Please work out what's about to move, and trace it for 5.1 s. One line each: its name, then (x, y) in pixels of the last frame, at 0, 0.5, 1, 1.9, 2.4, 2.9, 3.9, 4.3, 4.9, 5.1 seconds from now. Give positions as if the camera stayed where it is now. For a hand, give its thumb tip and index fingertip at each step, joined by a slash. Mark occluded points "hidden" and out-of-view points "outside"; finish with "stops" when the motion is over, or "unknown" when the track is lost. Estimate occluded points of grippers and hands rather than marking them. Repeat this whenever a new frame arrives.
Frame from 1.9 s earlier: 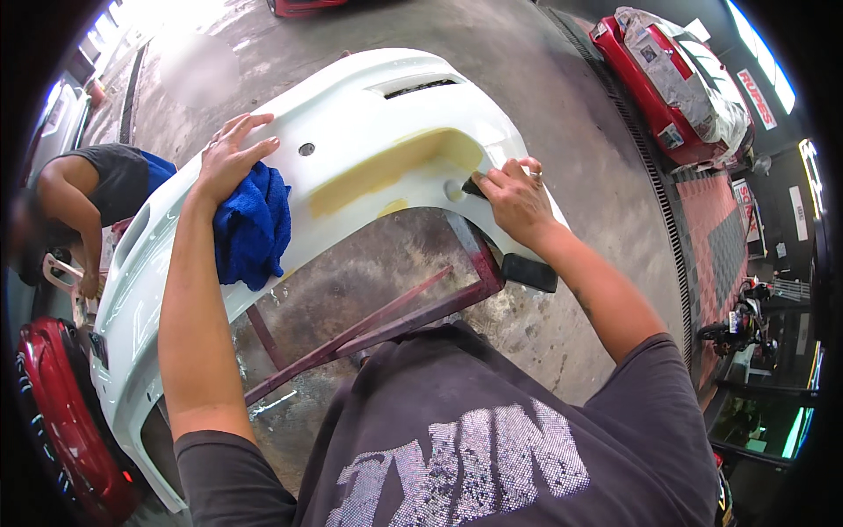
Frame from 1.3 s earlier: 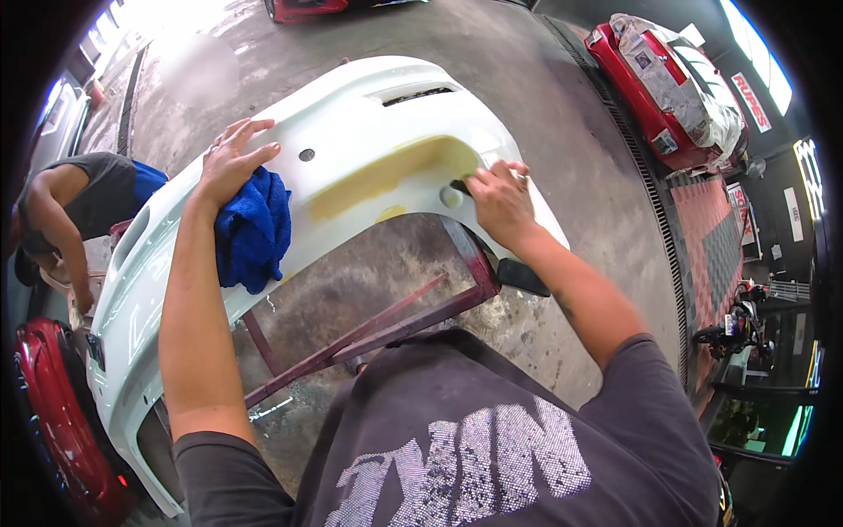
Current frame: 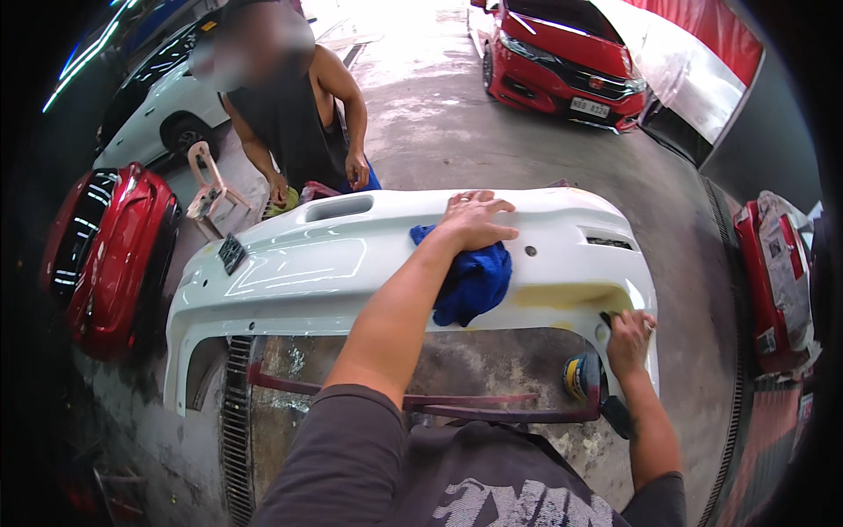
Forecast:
blue microfiber cloth: (472, 279) (472, 279) (472, 279) (472, 279) (472, 279) (472, 279) (380, 249) (383, 237) stops
small black sanding block with sandpaper: (607, 320) (617, 340) (660, 330) (647, 333) (655, 333) (664, 334) (650, 332) (592, 338) (513, 297) (490, 298)
left hand: (514, 237)/(510, 211) (507, 234)/(505, 210) (500, 217)/(499, 196) (614, 365)/(612, 323) (603, 350)/(607, 311) (551, 359)/(558, 310) (413, 232)/(397, 213) (589, 356)/(604, 319) (515, 307)/(511, 292) (498, 303)/(490, 285)
right hand: (623, 333)/(616, 320) (622, 338)/(615, 327) (659, 328)/(654, 325) (650, 331)/(644, 331) (656, 331)/(653, 330) (666, 330)/(663, 332) (652, 332)/(657, 326) (600, 343)/(612, 326) (646, 336)/(655, 330) (645, 336)/(653, 331)

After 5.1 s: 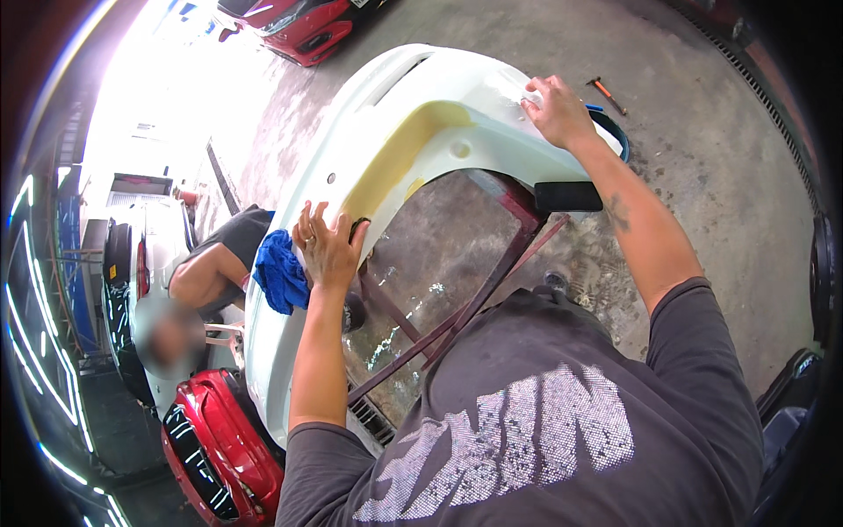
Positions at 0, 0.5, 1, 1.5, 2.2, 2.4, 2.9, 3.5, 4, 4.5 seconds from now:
small black sanding block with sandpaper: (356, 231) (380, 196) (389, 170) (353, 217) (362, 202) (411, 140) (402, 150) (391, 159) (409, 141) (410, 137)
left hand: (366, 226)/(345, 224) (387, 195)/(364, 191) (399, 175)/(368, 168) (369, 213)/(332, 186) (383, 191)/(342, 160) (419, 150)/(392, 107) (418, 154)/(386, 111) (407, 162)/(373, 123) (417, 153)/(385, 113) (417, 151)/(392, 106)
right hand: (525, 101)/(531, 89) (524, 102)/(529, 90) (520, 105)/(518, 89) (436, 114)/(439, 81) (426, 109)/(424, 84) (432, 113)/(425, 84) (447, 121)/(427, 84) (442, 120)/(423, 86) unknown

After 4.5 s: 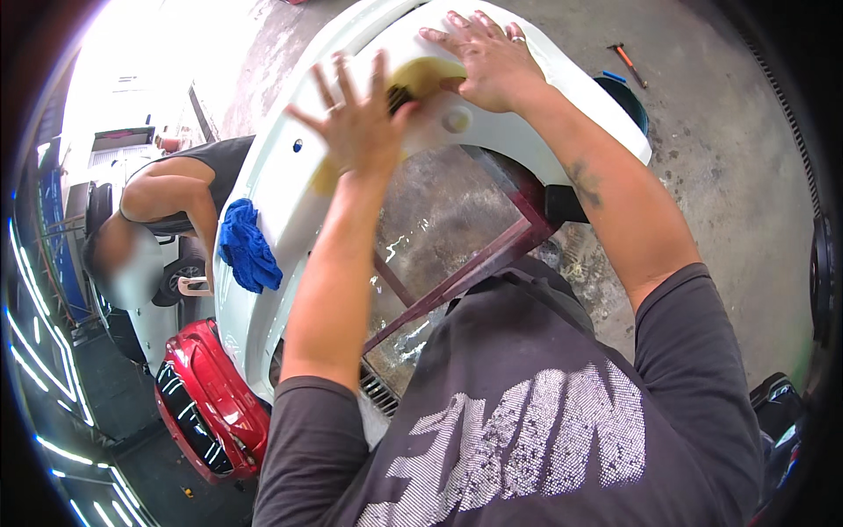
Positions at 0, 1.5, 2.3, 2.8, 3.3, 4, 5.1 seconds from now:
small black sanding block with sandpaper: (398, 99) (343, 168) (329, 192) (318, 199) (415, 178) (437, 110) (414, 107)
left hand: (406, 115)/(375, 61) (370, 152)/(330, 100) (357, 174)/(302, 136) (341, 191)/(306, 176) (412, 192)/(385, 179) (424, 183)/(384, 144) (381, 213)/(349, 189)
right hand: (450, 90)/(424, 34) (431, 67)/(418, 30) (430, 76)/(421, 31) (431, 69)/(420, 30) (428, 171)/(399, 150) (441, 119)/(427, 107) (421, 125)/(395, 121)

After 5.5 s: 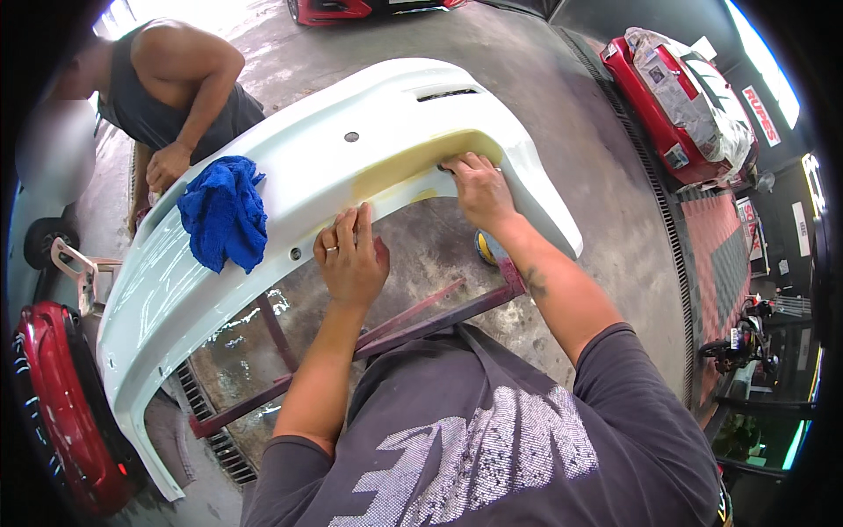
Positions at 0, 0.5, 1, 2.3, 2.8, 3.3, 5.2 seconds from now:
blue microfiber cloth: (224, 213) (224, 213) (224, 213) (224, 213) (224, 213) (224, 213) (257, 202)
small black sanding block with sandpaper: (452, 167) (384, 199) (421, 185) (445, 167) (476, 146) (549, 169) (452, 191)
left hand: (372, 240)/(364, 205) (370, 240)/(362, 204) (365, 242)/(350, 206) (367, 241)/(356, 206) (398, 243)/(389, 196) (512, 213)/(490, 166) (294, 218)/(269, 182)
right hand: (447, 179)/(431, 168) (403, 202)/(386, 187) (420, 194)/(409, 181) (430, 184)/(425, 178) (478, 150)/(475, 147) (557, 160)/(544, 159) (457, 209)/(441, 186)

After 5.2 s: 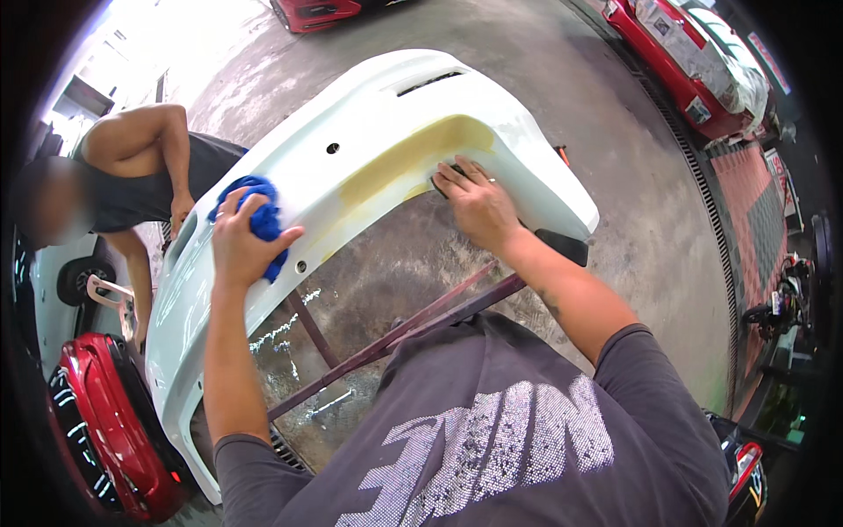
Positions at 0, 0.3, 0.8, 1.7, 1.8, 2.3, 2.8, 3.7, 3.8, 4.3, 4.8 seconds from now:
blue microfiber cloth: (257, 224) (452, 146) (362, 138) stops
small black sanding block with sandpaper: (449, 179) (444, 185) (404, 208) (423, 192) (400, 203) (436, 181) (404, 203) (425, 181) (395, 201) (440, 174) (408, 194)
left hand: (294, 232)/(265, 203) (446, 144)/(453, 123) (387, 150)/(367, 105) stops
right hand: (458, 196)/(438, 176) (443, 197)/(428, 179) (421, 214)/(402, 198) (436, 206)/(412, 189) (420, 213)/(396, 198) (444, 199)/(418, 183) (424, 209)/(397, 197) (436, 196)/(415, 179) (422, 205)/(399, 190) (448, 192)/(424, 172) (433, 199)/(411, 180)

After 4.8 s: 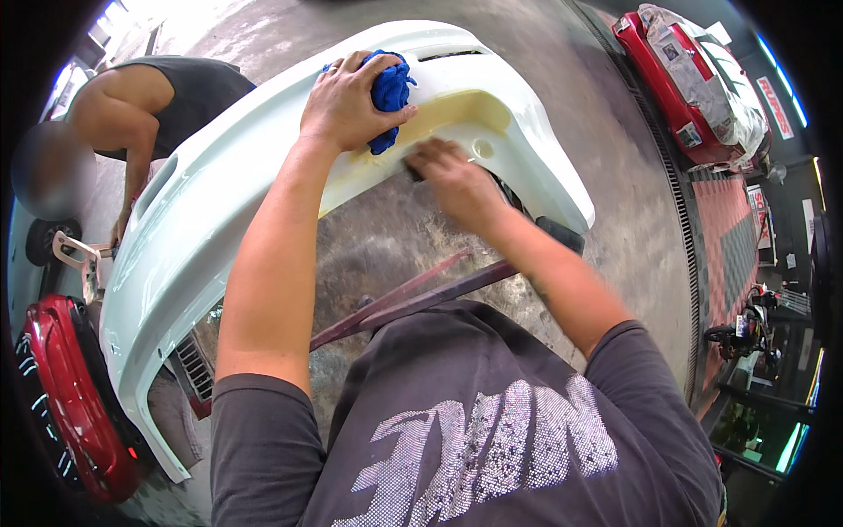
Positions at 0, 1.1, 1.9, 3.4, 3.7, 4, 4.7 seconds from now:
small black sanding block with sandpaper: (418, 166) (463, 161) (395, 188) (439, 159) (465, 163) (468, 162) (394, 169)
right hand: (443, 175)/(424, 152) (475, 178)/(458, 151) (424, 195)/(400, 168) (449, 179)/(430, 149) (474, 176)/(457, 154) (460, 168)/(467, 151) (404, 175)/(409, 153)

